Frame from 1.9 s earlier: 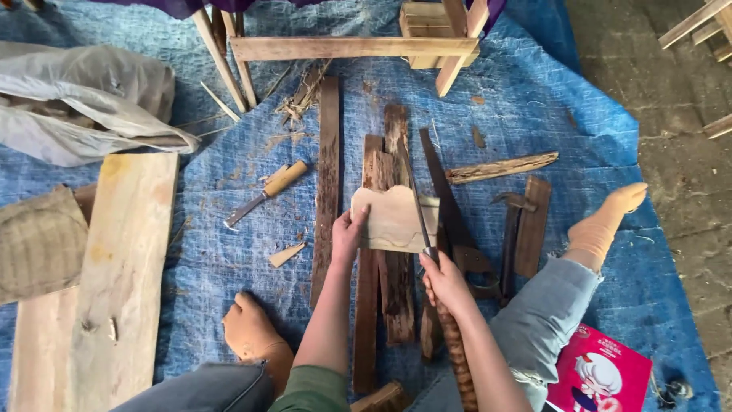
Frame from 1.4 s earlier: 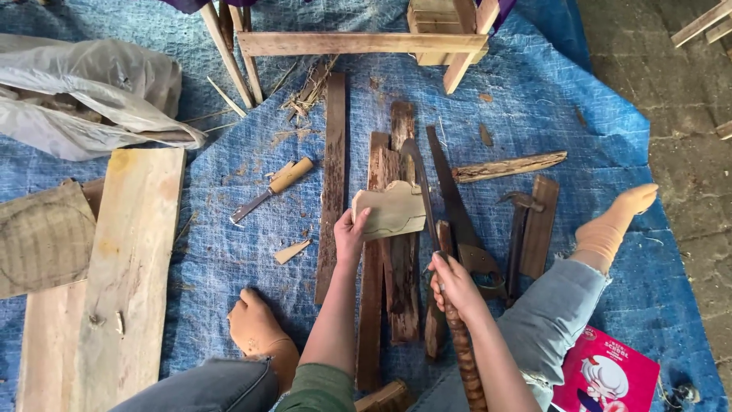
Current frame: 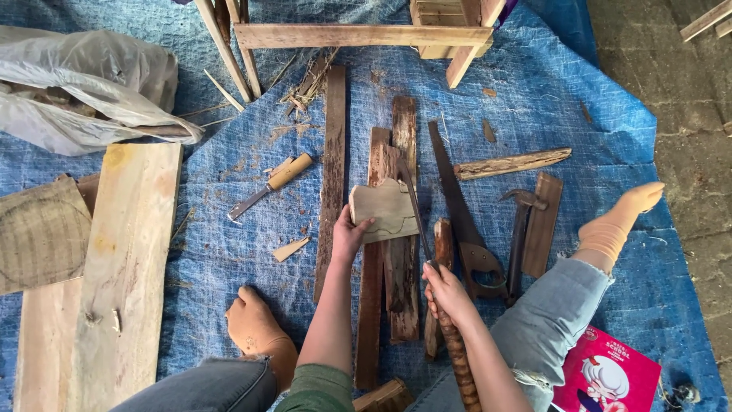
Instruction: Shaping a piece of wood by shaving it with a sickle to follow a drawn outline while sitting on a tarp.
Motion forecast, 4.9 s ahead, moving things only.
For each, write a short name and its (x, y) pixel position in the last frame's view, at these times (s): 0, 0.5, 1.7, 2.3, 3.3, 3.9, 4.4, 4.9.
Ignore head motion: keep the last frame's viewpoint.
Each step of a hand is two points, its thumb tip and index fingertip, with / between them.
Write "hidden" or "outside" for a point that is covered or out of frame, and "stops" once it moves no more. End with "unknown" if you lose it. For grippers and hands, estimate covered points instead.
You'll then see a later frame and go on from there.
pale wood piece with drawn outline: (385, 211) (388, 211) (390, 208) (393, 199) (380, 206) (391, 196) stops
sickle with long ribbed wooden handle: (431, 263) (435, 256) (434, 253) (434, 250) (418, 247) (420, 240) (420, 247) (415, 245)
left hand: (375, 222)/(364, 211) (364, 222)/(363, 205) (382, 214)/(371, 209) (379, 206)/(369, 206) (363, 223)/(356, 215) (383, 201)/(371, 177) (371, 193)/(370, 191) (372, 203)/(366, 200)
right hand: (427, 265)/(424, 279) (434, 259)/(428, 272) (430, 254)/(425, 268) (429, 252)/(425, 266) (414, 249)/(412, 264) (415, 241)/(415, 257) (416, 248)/(415, 261) (410, 251)/(410, 259)

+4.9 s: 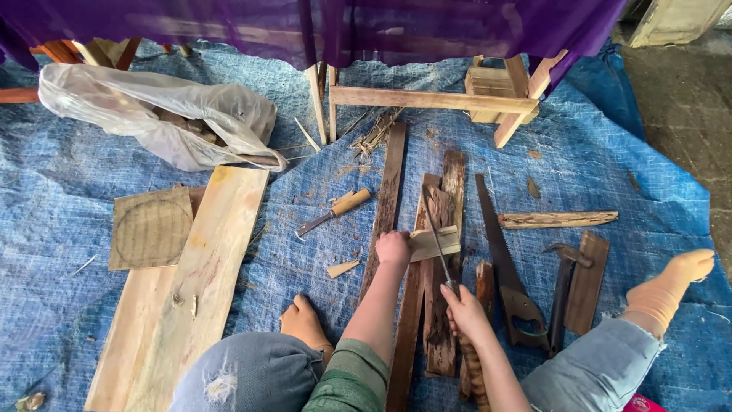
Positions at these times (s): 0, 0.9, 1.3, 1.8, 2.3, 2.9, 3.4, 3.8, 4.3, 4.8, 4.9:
pale wood piece with drawn outline: (429, 244) (441, 245) (441, 246) (440, 244) (441, 244) (444, 246) (447, 255) (443, 240) (445, 249) (439, 242) (439, 243)
sickle with long ribbed wooden handle: (451, 284) (465, 277) (465, 277) (466, 278) (467, 278) (471, 281) (483, 290) (481, 291) (475, 294) (468, 294) (468, 292)
left hand: (412, 245)/(407, 242) (425, 232)/(430, 239) (425, 234)/(428, 238) (422, 244)/(425, 233) (425, 234)/(430, 238) (428, 233)/(430, 240) (431, 237)/(432, 243) (425, 236)/(429, 238) (431, 247)/(432, 242) (421, 243)/(429, 235) (419, 243)/(426, 236)
right hand: (445, 288)/(445, 297) (458, 283)/(464, 279) (456, 284)/(462, 280) (457, 285)/(463, 279) (456, 286)/(462, 281) (460, 288)/(464, 284) (472, 291)/(473, 290) (477, 285)/(479, 299) (470, 289)/(474, 304) (467, 292)/(466, 306) (463, 290)/(463, 304)

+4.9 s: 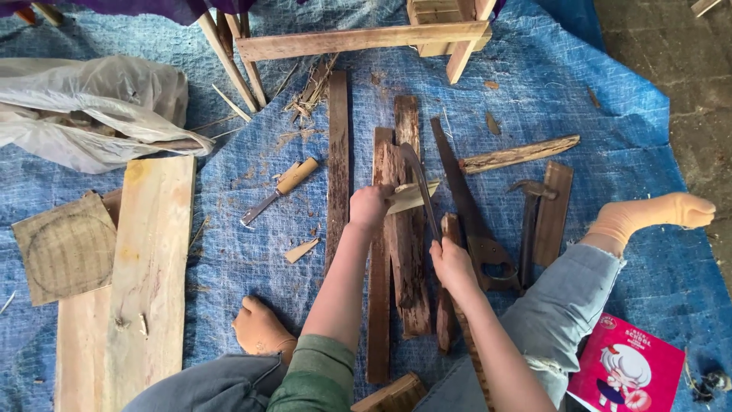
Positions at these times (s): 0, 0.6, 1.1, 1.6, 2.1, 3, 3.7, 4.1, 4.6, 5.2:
pale wood piece with drawn outline: (406, 197) (401, 194) (403, 196) (395, 197) (406, 192) (406, 212) (404, 209) (407, 202) (394, 204) (388, 205)
left hand: (385, 200)/(392, 191) (384, 198)/(387, 190) (390, 202)/(390, 194) (388, 210)/(382, 200) (394, 200)/(386, 194) (394, 210)/(386, 201) (394, 210)/(385, 205) (393, 205)/(385, 201) (381, 208)/(371, 207) (373, 208)/(347, 193)
right hand: (435, 244)/(437, 257) (430, 248)/(437, 259) (434, 245)/(436, 261) (434, 245)/(441, 257) (439, 235)/(447, 251) (445, 243)/(451, 250) (442, 245)/(439, 257) (444, 243)/(441, 257) (432, 244)/(437, 259) (419, 252)/(432, 246)

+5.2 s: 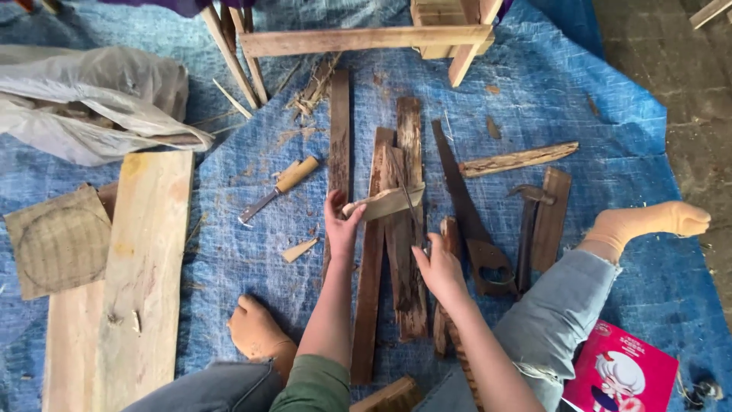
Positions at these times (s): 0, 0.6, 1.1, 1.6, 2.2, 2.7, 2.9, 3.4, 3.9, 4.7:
pale wood piece with drawn outline: (384, 203) (386, 191) (383, 175) (376, 197) (377, 187) (389, 181) (388, 181) (399, 191) (396, 192) (413, 211)
sickle with long ribbed wooden handle: (424, 246) (431, 245) (435, 249) (421, 250) (428, 243) (436, 239) (434, 237) (448, 245) (466, 254) (461, 270)
left hand: (369, 205)/(343, 190) (362, 189)/(347, 188) (367, 189)/(358, 191) (363, 205)/(351, 205) (375, 208)/(346, 192) (372, 207)/(332, 190) (377, 202)/(338, 178) (390, 188)/(376, 190) (370, 183)/(366, 189) (389, 191)/(383, 198)
right hand: (414, 250)/(426, 245) (421, 262)/(430, 257) (426, 266)/(434, 258) (419, 266)/(426, 261) (423, 262)/(429, 256) (430, 252)/(438, 236) (428, 256)/(431, 248) (437, 263)/(440, 257) (448, 270)/(448, 262) (478, 232)/(488, 222)

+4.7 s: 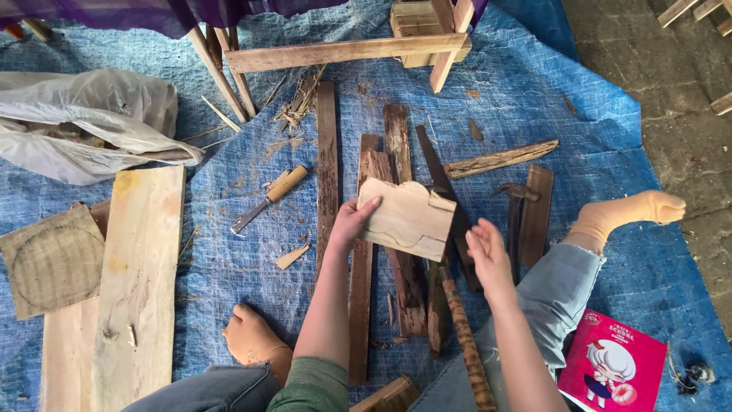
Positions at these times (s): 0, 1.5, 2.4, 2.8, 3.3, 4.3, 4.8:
pale wood piece with drawn outline: (405, 219) (448, 231) (444, 229) (445, 230) (441, 223) (390, 221) (392, 218)
sickle with long ribbed wooden handle: (445, 272) (445, 272) (445, 272) (445, 272) (445, 272) (467, 277) (433, 259)
left hand: (380, 200)/(375, 207) (455, 221)/(449, 206) (424, 204)/(427, 196) (421, 207)/(424, 201) (416, 213)/(414, 203) (383, 217)/(375, 215) (389, 213)/(388, 201)
right hand: (469, 236)/(479, 225) (476, 216)/(486, 203) (472, 231)/(472, 222) (474, 231)/(474, 223) (468, 240)/(473, 229) (461, 285)/(455, 285) (429, 267)/(429, 267)

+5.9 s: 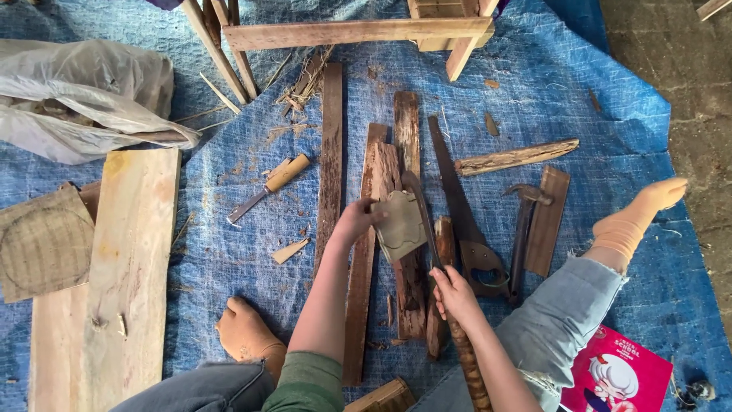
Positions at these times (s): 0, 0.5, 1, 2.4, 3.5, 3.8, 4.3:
pale wood piece with drawn outline: (399, 224) (403, 205) (396, 204) (384, 198) (408, 156) (379, 189) (373, 204)
sickle with long ribbed wooden handle: (439, 267) (448, 263) (439, 242) (430, 241) (457, 238) (423, 233) (414, 248)
left hand: (383, 216)/(377, 202) (385, 209)/(380, 200) (379, 207)/(376, 198) (375, 211)/(369, 203) (350, 167)/(370, 166) (301, 204)/(315, 199) (274, 197)/(286, 190)
right hand: (437, 270)/(431, 276) (434, 265)/(434, 267) (427, 245)/(429, 247) (418, 254)/(419, 252) (436, 240)/(448, 233) (415, 248)/(428, 235) (407, 258)/(413, 254)

